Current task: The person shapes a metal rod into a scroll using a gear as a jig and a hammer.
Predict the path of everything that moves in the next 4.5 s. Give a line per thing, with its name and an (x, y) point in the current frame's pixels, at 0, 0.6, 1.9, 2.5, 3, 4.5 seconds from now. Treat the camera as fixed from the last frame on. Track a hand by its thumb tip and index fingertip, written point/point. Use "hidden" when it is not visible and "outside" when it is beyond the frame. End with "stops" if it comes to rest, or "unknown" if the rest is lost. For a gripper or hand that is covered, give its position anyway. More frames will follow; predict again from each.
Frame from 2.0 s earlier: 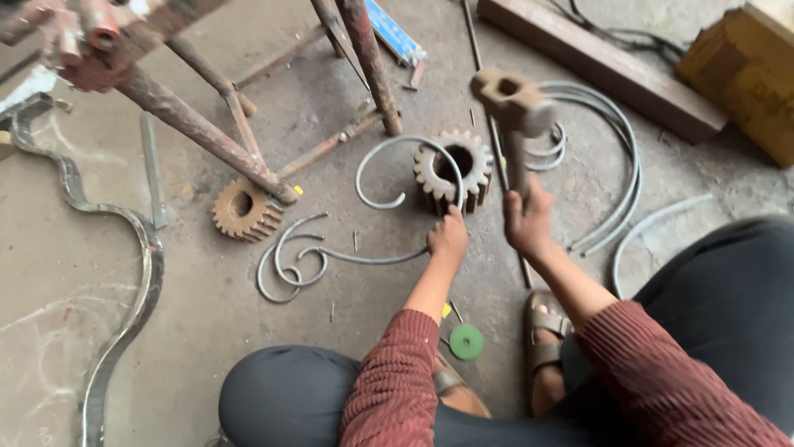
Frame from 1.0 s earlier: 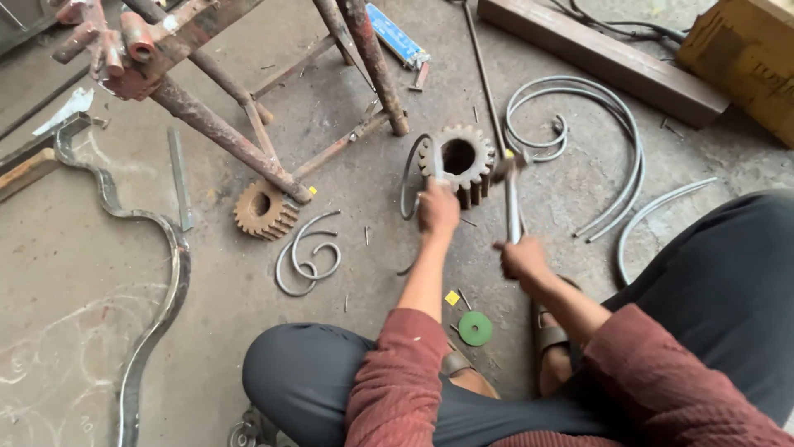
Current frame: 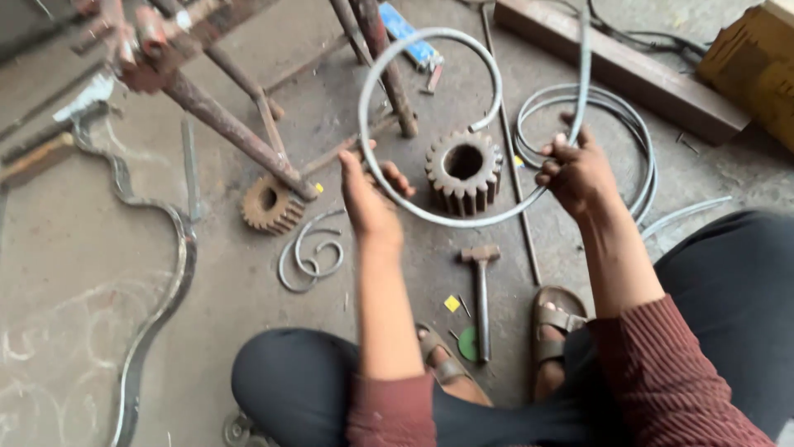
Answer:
small sledge hammer with metal handle: (481, 291) (481, 291) (481, 291) (481, 291) (481, 291) (635, 228)
large curled metal rod scroll: (447, 221) (473, 203) (472, 201) (473, 222) (457, 251) (422, 225)
left hand: (355, 160)/(385, 155) (412, 196)/(422, 198) (392, 188)/(429, 200) (420, 204)/(431, 214) (416, 237)/(437, 236) (410, 220)/(428, 227)
right hand: (548, 142)/(548, 126) (558, 174)/(549, 173) (605, 163)/(582, 174) (544, 186)/(572, 163) (509, 228)/(521, 223) (535, 204)/(519, 202)

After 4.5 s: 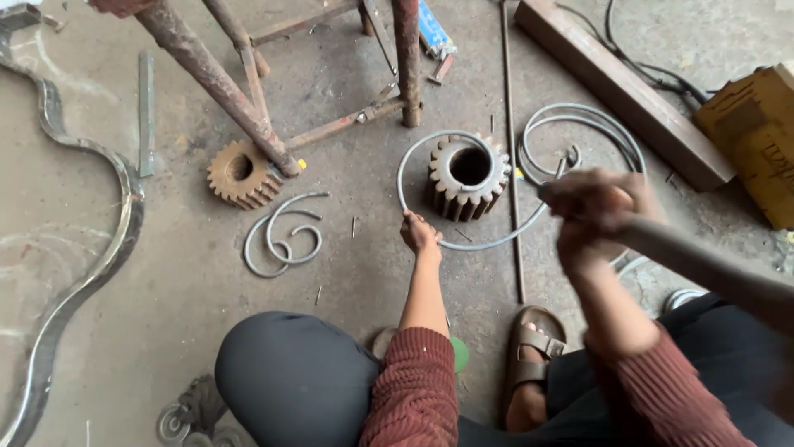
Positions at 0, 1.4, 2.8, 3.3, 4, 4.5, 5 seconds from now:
small sledge hammer with metal handle: (707, 263) (714, 234) (548, 234) (511, 286) (474, 328) stops
large curled metal rod scroll: (416, 219) (407, 226) (425, 193) (452, 179) (456, 184) stops
left hand: (404, 211)/(421, 221) (399, 220)/(415, 228) (416, 177)/(425, 183) (422, 162)/(432, 160) (426, 170)/(434, 173) (423, 182)/(431, 186) (426, 185)/(432, 191)
right hand: (584, 220)/(556, 214) (621, 197)/(588, 203) (514, 276)/(523, 287) (469, 303)/(477, 307) (535, 188)/(521, 185) (538, 183)/(528, 187) (578, 188)/(526, 183)

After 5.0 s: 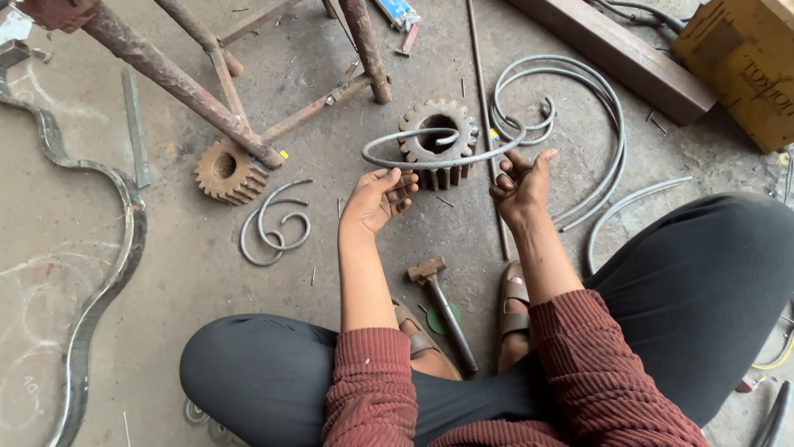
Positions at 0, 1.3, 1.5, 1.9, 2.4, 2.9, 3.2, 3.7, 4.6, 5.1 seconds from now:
large curled metal rod scroll: (434, 164) (434, 162) (434, 165) (432, 163) (433, 165) (455, 179) (453, 173) (454, 166) (444, 176) (441, 177)
left hand: (396, 169)/(404, 174) (397, 170)/(405, 174) (398, 172)/(406, 175) (399, 171)/(408, 174) (399, 169)/(408, 171) (448, 181)/(446, 177) (449, 175)/(449, 172) (439, 171)/(441, 166) (418, 177)/(423, 173) (407, 179)/(413, 178)
right hand: (558, 150)/(505, 151) (564, 147)/(503, 147) (564, 148)/(505, 148) (564, 149)/(505, 149) (563, 150)/(508, 151) (547, 152)/(527, 157) (570, 150)/(523, 157) (574, 150)/(516, 150) (523, 160)/(508, 160) (513, 161)/(501, 161)

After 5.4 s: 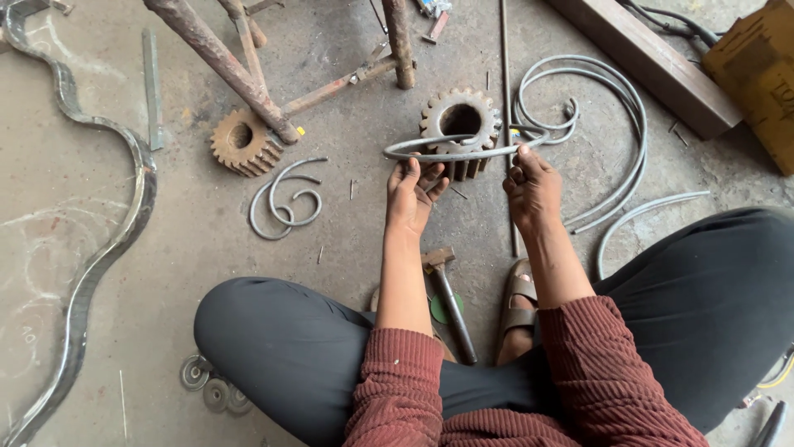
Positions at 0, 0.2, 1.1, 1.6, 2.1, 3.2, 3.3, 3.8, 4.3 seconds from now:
large curled metal rod scroll: (457, 156) (449, 157) (445, 156) (445, 157) (446, 157) (427, 136) (403, 155) (377, 190) (380, 185)
left hand: (414, 158)/(420, 156) (402, 160)/(409, 157) (402, 158)/(411, 154) (402, 160)/(411, 156) (402, 161)/(410, 157) (420, 163)/(419, 174) (397, 170)/(403, 180) (370, 194)/(387, 209) (373, 195)/(392, 209)
right hand: (525, 147)/(519, 149) (516, 146)/(512, 151) (521, 142)/(507, 141) (523, 139)/(506, 138) (522, 138)/(505, 139) (443, 133)/(436, 126) (451, 161)/(449, 156) (485, 292)/(493, 281) (447, 293)/(455, 278)

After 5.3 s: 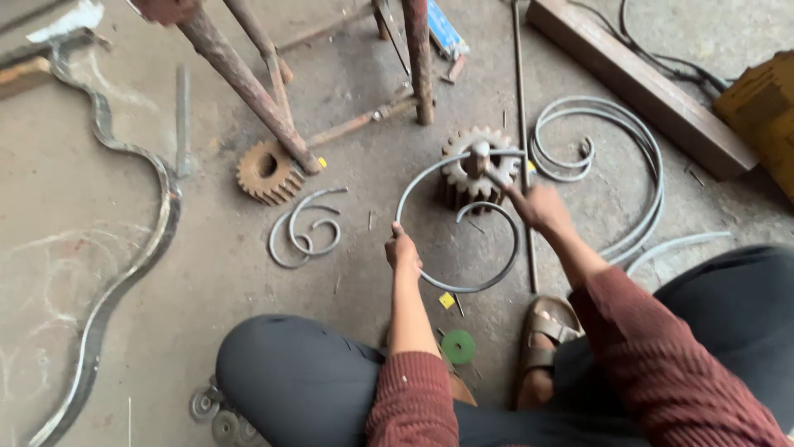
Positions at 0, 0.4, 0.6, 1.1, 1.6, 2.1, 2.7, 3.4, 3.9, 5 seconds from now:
small sledge hammer with metal handle: (499, 180) (493, 126) (501, 144) (519, 156) (521, 236) (497, 278) stops
large curled metal rod scroll: (399, 214) (391, 221) (392, 222) (387, 225) (390, 220) (403, 229) (402, 197) outside outside hidden
left hand: (394, 223)/(411, 237) (386, 229)/(405, 244) (385, 230)/(405, 246) (381, 231)/(399, 243) (385, 225)/(399, 235) (404, 232)/(412, 236) (401, 217)/(403, 211) (421, 197)/(416, 196) (420, 200)/(418, 198) outside
right hand: (501, 183)/(522, 198) (507, 149)/(517, 161) (513, 160)/(521, 176) (525, 175)/(536, 191) (521, 227)/(523, 253) (518, 206)/(510, 214) (503, 197)/(508, 194) outside outside outside/(774, 393)

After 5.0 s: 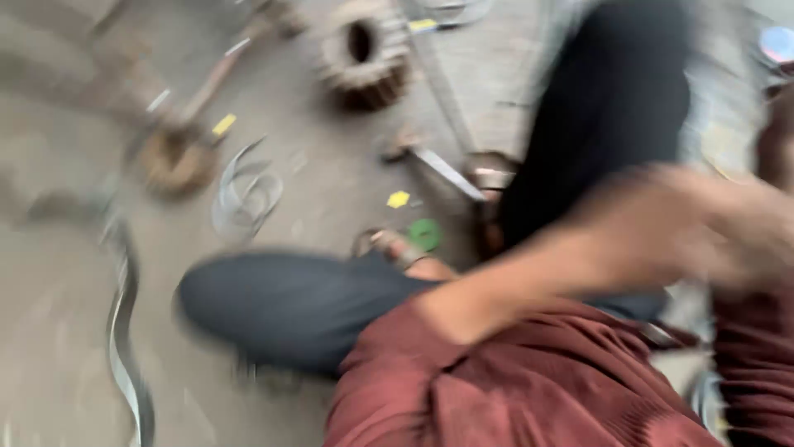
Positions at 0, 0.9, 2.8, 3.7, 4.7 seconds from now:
small curled metal rod scroll: hidden hidden (54, 349) outside outside
left hand: (635, 179)/(653, 163) (280, 296)/(292, 281) (142, 403)/(181, 363) (364, 57)/(358, 64) (380, 101)/(384, 106)
right hand: (701, 103)/(686, 119) (379, 268)/(390, 265) (388, 35)/(392, 33) (371, 24)/(372, 22) (381, 28)/(379, 30)

